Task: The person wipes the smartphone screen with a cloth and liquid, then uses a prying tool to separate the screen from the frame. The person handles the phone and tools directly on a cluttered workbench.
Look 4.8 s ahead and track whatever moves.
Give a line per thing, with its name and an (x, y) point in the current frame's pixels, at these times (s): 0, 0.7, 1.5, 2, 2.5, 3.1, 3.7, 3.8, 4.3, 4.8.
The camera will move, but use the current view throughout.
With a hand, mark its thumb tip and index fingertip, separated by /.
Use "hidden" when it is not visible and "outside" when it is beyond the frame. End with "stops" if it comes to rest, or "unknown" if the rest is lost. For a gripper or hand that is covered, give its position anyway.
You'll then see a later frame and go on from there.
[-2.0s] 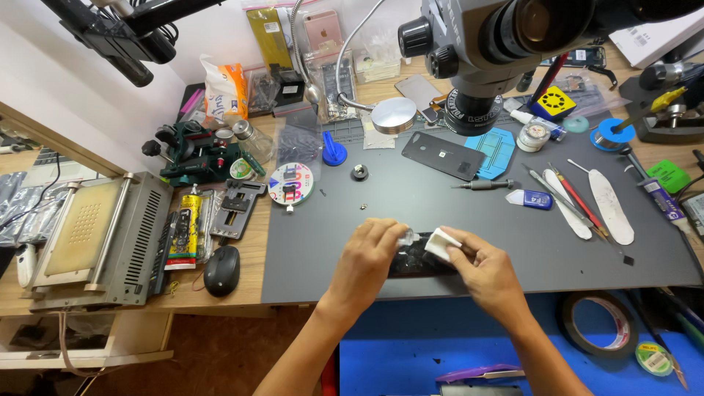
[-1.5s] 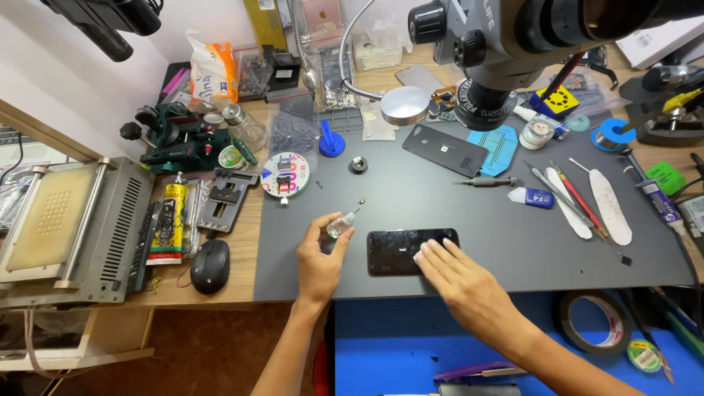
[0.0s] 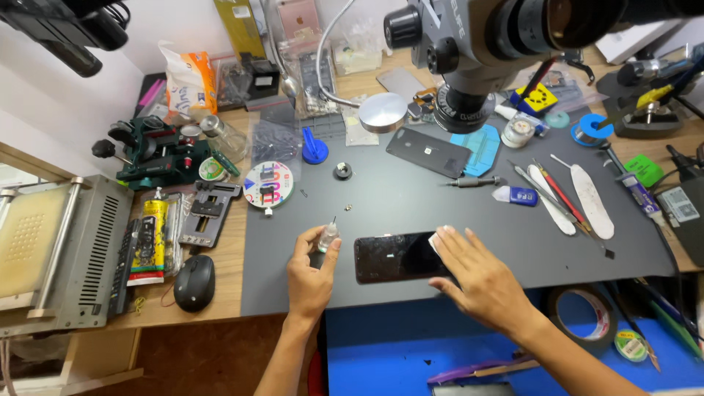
folded white cleaning cloth: (439, 239) (446, 257) (389, 248) (391, 243) (407, 253) (396, 274) (380, 266) (398, 261) (403, 266) (427, 244)
right hand: (430, 282)/(433, 238) (439, 293)/(441, 253) (376, 300)/(383, 248) (378, 291)/(384, 243) (393, 304)/(400, 253) (400, 301)/(392, 272) (371, 313)/(371, 270) (392, 302)/(394, 260) (394, 318)/(396, 266) (410, 293)/(424, 240)

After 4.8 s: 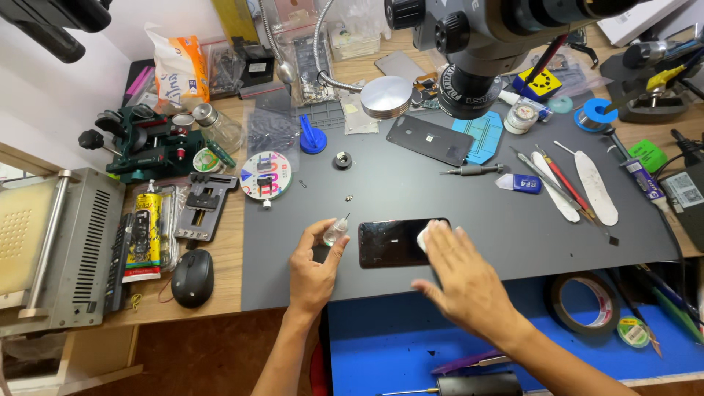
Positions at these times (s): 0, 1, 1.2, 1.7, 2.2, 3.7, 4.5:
folded white cleaning cloth: (428, 236) (396, 228) (388, 229) (370, 232) (355, 251) (360, 246) (362, 236)
right hand: (411, 286)/(425, 232) (384, 270)/(393, 226) (380, 269)/(388, 222) (361, 277)/(368, 230) (350, 301)/(349, 251) (348, 292)/(353, 246) (355, 284)/(352, 237)

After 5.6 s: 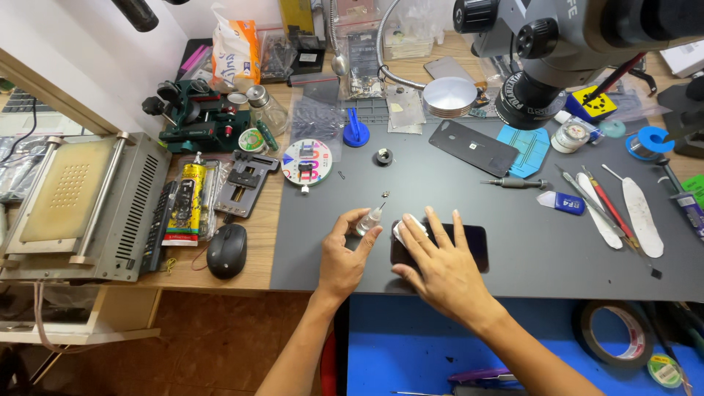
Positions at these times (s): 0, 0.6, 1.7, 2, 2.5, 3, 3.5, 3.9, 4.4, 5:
folded white cleaning cloth: (407, 229) (436, 225) (429, 224) (432, 227) (435, 229) (412, 225) (419, 225) (426, 224) (475, 228) (403, 245)
right hand: (391, 267)/(399, 227) (410, 257)/(432, 217) (403, 263)/(422, 220) (405, 265)/(424, 225) (419, 255)/(431, 224) (387, 266)/(406, 225) (384, 272)/(408, 224) (390, 274)/(413, 225) (436, 277)/(463, 227) (382, 295)/(393, 248)

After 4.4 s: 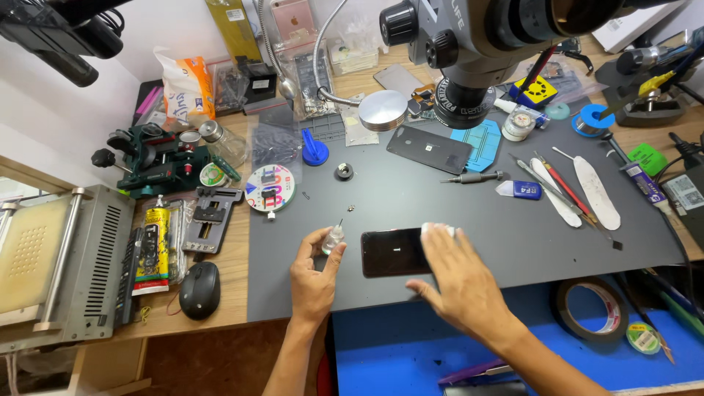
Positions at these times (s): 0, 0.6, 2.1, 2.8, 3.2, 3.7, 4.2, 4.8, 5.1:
small clear needle-tip bottle: (332, 240) (329, 240) (333, 239) (332, 240) (337, 243) (352, 254) (370, 264) stops
folded white cleaning cloth: (436, 231) (369, 259) (428, 249) (477, 248) (457, 245) (419, 246) (404, 250) (399, 254) (398, 254)
left hand: (342, 246)/(333, 231) (341, 246)/(330, 231) (343, 247)/(334, 231) (342, 247)/(332, 232) (350, 249)/(336, 232) (362, 264)/(354, 243) (374, 273)/(372, 250) (367, 269)/(371, 253) (365, 270)/(369, 254)
right hand: (406, 284)/(424, 232) (357, 312)/(359, 264) (406, 288)/(416, 251) (493, 244)/(486, 228) (466, 238)/(463, 221) (426, 265)/(417, 229) (414, 251)/(398, 252) (409, 254)/(392, 248) (407, 255)/(390, 248)

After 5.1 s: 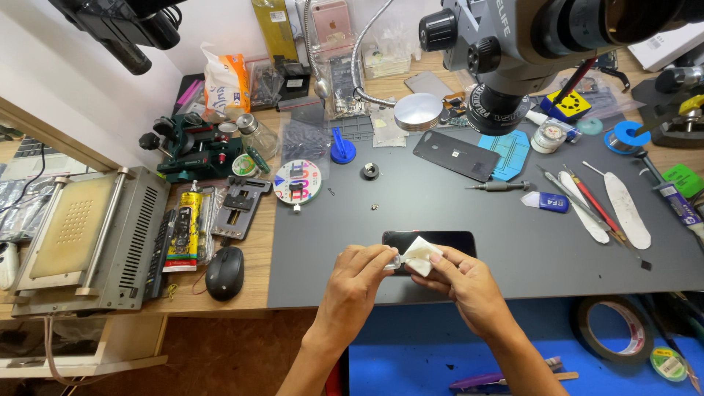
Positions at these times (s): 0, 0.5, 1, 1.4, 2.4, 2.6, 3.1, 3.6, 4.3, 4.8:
small clear needle-tip bottle: (394, 262) (352, 236) (347, 232) (341, 228) (326, 232) stops
folded white cleaning cloth: (421, 255) (409, 256) (444, 243) (430, 233) (382, 252) (390, 237) (389, 241) (458, 232) (387, 238) (406, 257)
left hand: (389, 266)/(395, 250) (360, 244)/(354, 225) (355, 238)/(348, 222) (343, 235)/(345, 223) (328, 237)/(329, 229) stops
right hand: (431, 256)/(414, 249) (418, 278)/(406, 256) (422, 280)/(444, 240) (398, 285)/(417, 240) (371, 301)/(378, 252) (372, 285)/(384, 237) (375, 290)/(385, 239) (433, 270)/(459, 228) (365, 284)/(383, 237) (387, 308)/(401, 257)

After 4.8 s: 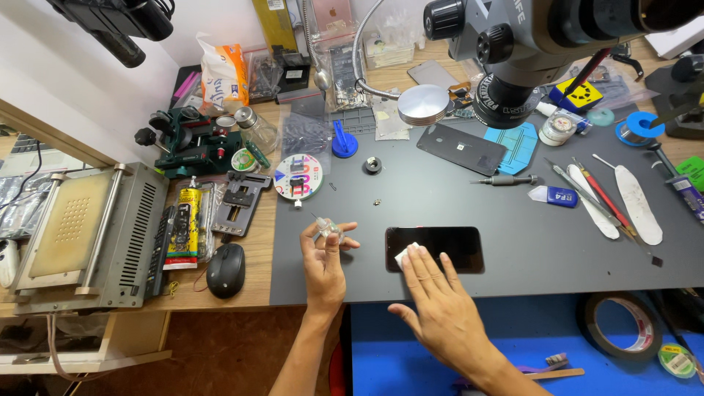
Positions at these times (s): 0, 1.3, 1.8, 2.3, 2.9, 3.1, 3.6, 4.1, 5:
folded white cleaning cloth: (407, 255) (392, 243) (465, 239) (469, 253) (473, 256) (468, 224) (470, 230) (422, 240) (466, 232)
right hand: (388, 306)/(402, 256) (374, 288)/(389, 242) (437, 284)/(462, 238) (446, 298)/(467, 250) (451, 299)/(471, 252) (446, 260)/(466, 220) (447, 269)/(469, 227) (397, 286)/(417, 240) (445, 273)/(465, 230)

